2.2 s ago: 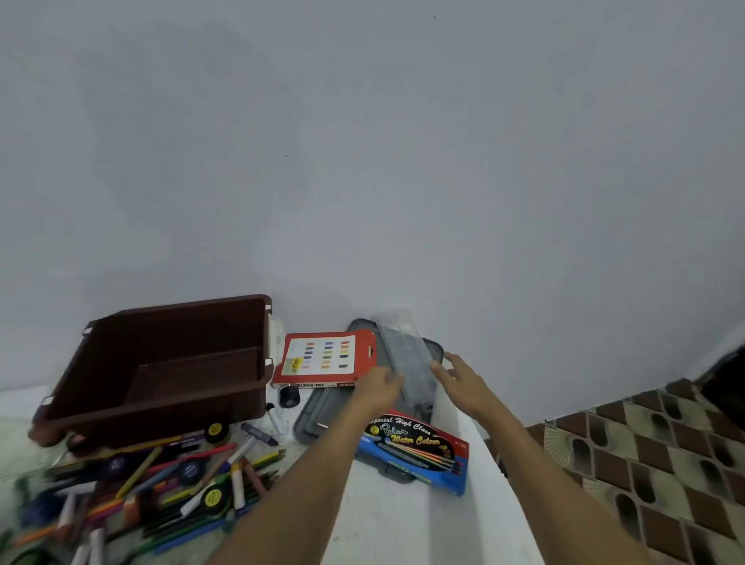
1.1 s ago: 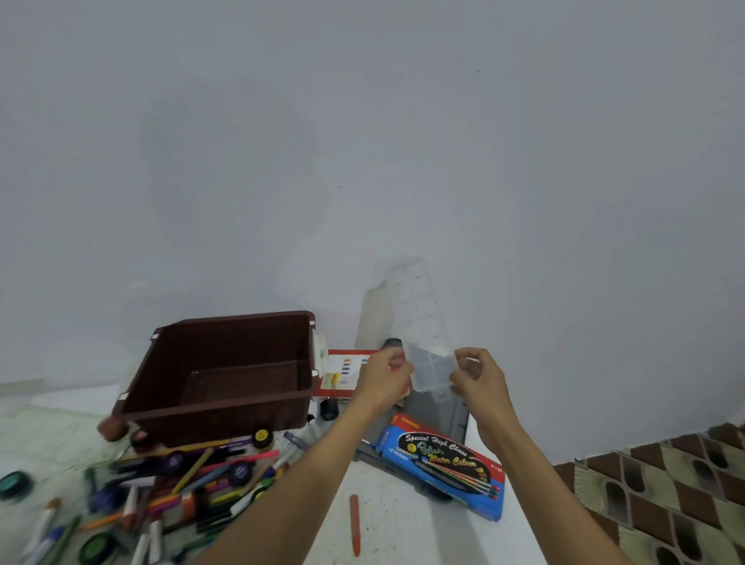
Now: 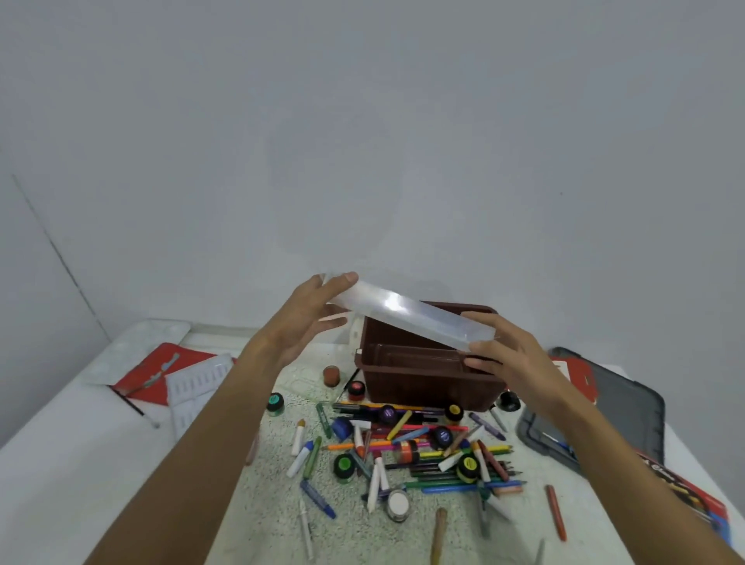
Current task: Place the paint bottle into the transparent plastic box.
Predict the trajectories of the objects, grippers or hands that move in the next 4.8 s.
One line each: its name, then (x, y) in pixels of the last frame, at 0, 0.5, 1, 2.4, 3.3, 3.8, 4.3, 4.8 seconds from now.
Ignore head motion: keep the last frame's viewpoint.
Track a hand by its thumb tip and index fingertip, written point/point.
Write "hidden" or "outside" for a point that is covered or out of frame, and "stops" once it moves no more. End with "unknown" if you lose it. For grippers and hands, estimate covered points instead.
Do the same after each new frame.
transparent plastic box: (407, 312) (402, 437) outside (409, 525) stops
lemon yellow paint bottle: (468, 466) (468, 466) (468, 466) (468, 466) (466, 488) (466, 518) hidden hidden
white paint bottle: (398, 504) (398, 504) (398, 504) (398, 504) (398, 504) (398, 504) (398, 504) (395, 480)
left hand: (355, 282)/(353, 281) (344, 446)/(353, 383) outside/(363, 527) (379, 555)/(364, 486) stops
right hand: (466, 348)/(457, 318) (460, 465)/(448, 414) outside/(438, 532) (468, 477)/(468, 446) (464, 502)/(465, 486) (471, 536)/(469, 521) (431, 488)/(432, 476) (388, 494)/(381, 471)

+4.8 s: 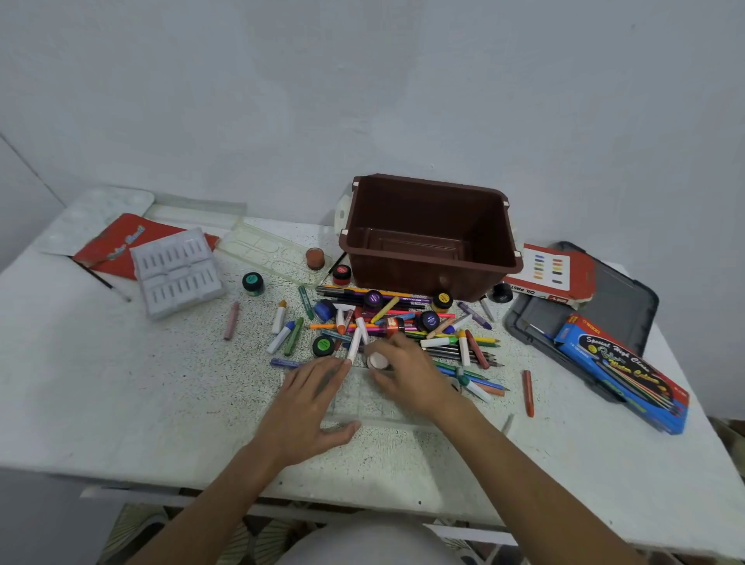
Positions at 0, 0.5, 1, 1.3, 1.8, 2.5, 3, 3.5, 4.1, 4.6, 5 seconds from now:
white paint bottle: (377, 360) (436, 371) (449, 406) (448, 411) stops
dark blue paint bottle: (428, 320) (428, 320) (428, 320) (428, 320) (428, 320) (434, 316) (428, 379) (423, 389) stops
orange paint bottle: (395, 326) (395, 326) (395, 326) (395, 326) (395, 326) (395, 326) (395, 326) (395, 326) (396, 330) (418, 367) (423, 402)
right hand: (370, 371)/(364, 351) (427, 380)/(420, 364) (442, 424)/(453, 412) (439, 423)/(452, 418) (452, 364)/(456, 365) (427, 326)/(433, 307) (428, 393)/(427, 379) (422, 387)/(422, 376) (399, 340)/(396, 312) (415, 385)/(421, 363) (424, 416)/(416, 389)

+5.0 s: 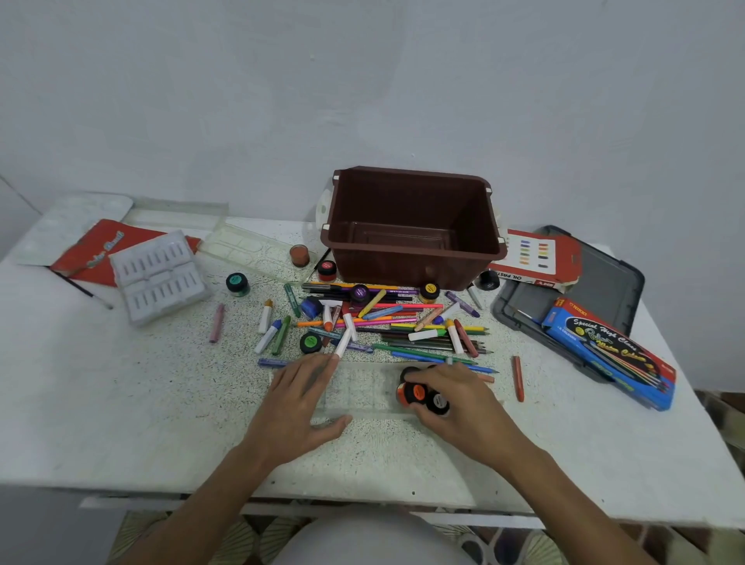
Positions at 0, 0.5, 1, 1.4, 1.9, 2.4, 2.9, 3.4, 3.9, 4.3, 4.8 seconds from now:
yellow paint bottle: (430, 290) (430, 290) (430, 290) (430, 290) (427, 289) (390, 360) (387, 377) stops
green paint bottle: (310, 343) (310, 343) (310, 343) (310, 343) (310, 343) (310, 343) (310, 343) (310, 343) (308, 342) (320, 339) (361, 380)
left hand: (347, 416)/(333, 359) (347, 415)/(334, 357) (348, 416)/(334, 357) (348, 416)/(335, 357) (348, 416)/(335, 357) (349, 417)/(336, 357) (349, 415)/(336, 357) (345, 406)/(333, 354) (319, 344)/(308, 320) (332, 348)/(319, 315) (366, 392)/(367, 367)
right hand: (413, 407)/(404, 381) (411, 418)/(417, 405) (436, 354)/(436, 355) (432, 298)/(436, 299) (424, 295)/(424, 280) (389, 369)/(391, 356) (391, 390)/(390, 378) (398, 399)/(401, 365) (398, 415)/(415, 365) stops

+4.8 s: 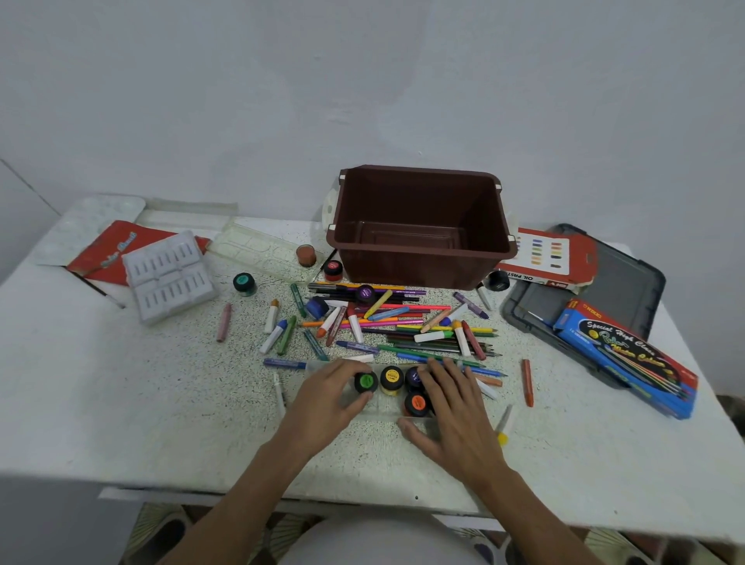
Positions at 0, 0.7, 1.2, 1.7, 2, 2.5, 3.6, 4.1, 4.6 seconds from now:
purple paint bottle: (364, 294) (364, 294) (364, 294) (366, 294) (354, 317) (366, 399) (391, 399) stops
left hand: (370, 394)/(371, 369) (368, 376)/(367, 359) (362, 309)/(364, 295) (366, 298)/(370, 278) (359, 327)/(355, 300) (373, 416)/(368, 396) (379, 406)/(379, 391) (323, 335)/(322, 324) (316, 312)/(319, 293)

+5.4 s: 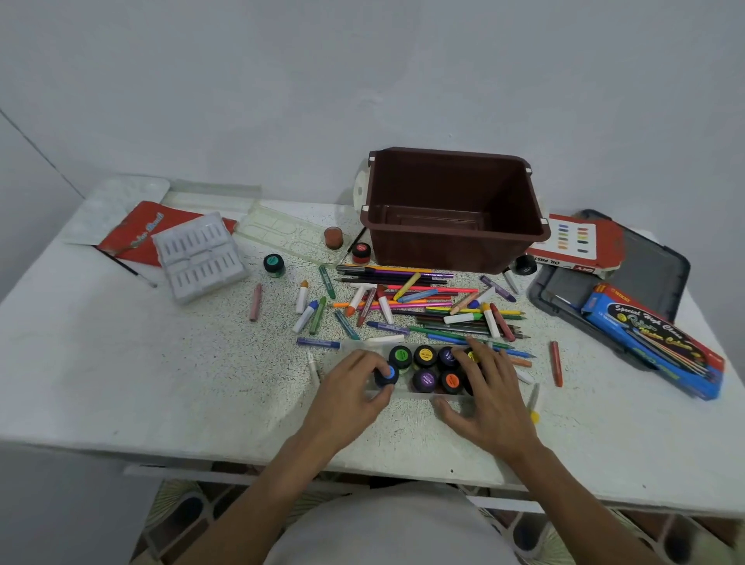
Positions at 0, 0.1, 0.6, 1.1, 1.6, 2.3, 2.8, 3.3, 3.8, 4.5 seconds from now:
red paint bottle: (361, 252) (361, 252) (361, 252) (361, 252) (364, 278) (371, 325) (376, 347) stops
brown paint bottle: (334, 238) (334, 238) (334, 238) (334, 238) (334, 238) (334, 238) (334, 238) (334, 238) (335, 248) (337, 265)
left hand: (390, 388)/(387, 376) (395, 392)/(393, 380) (392, 379)/(394, 372) (359, 294)/(361, 290) (366, 259)/(366, 246) (371, 340)/(374, 312) (378, 358)/(378, 331) (350, 305)/(349, 291) (339, 244)/(338, 223) (345, 271)/(343, 242)

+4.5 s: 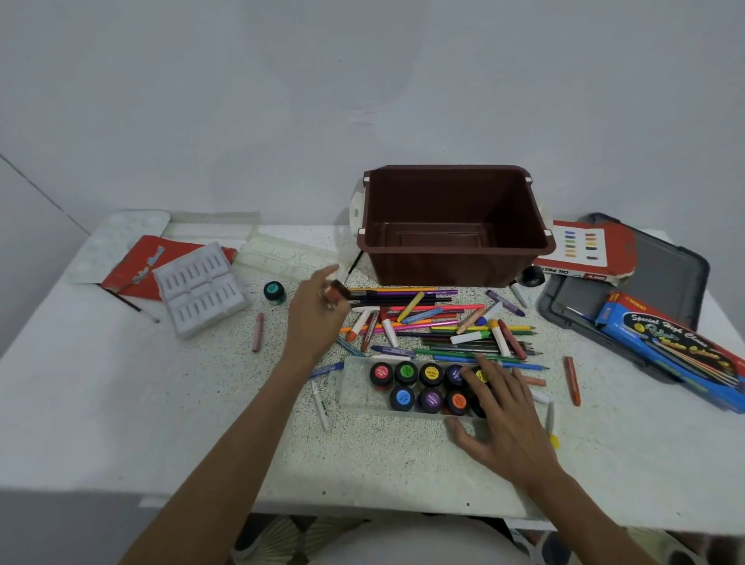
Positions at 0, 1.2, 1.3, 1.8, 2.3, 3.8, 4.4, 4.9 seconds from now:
brown paint bottle: (336, 291) (371, 397) stops
teal paint bottle: (274, 291) (274, 291) (274, 291) (274, 291) (279, 291) (357, 373) stops
left hand: (344, 298)/(340, 268) (378, 407)/(378, 396) (372, 397)/(373, 391) (290, 308)/(287, 298) (281, 293)/(283, 280) (362, 386)/(361, 363) (380, 417)/(358, 356) (376, 415)/(358, 360)
right hand: (448, 421)/(463, 370) (449, 420)/(462, 371) (449, 421)/(462, 369) (449, 419)/(462, 369) (449, 419)/(463, 369) (450, 420)/(465, 371) (445, 418)/(456, 368) (431, 324)/(440, 291)

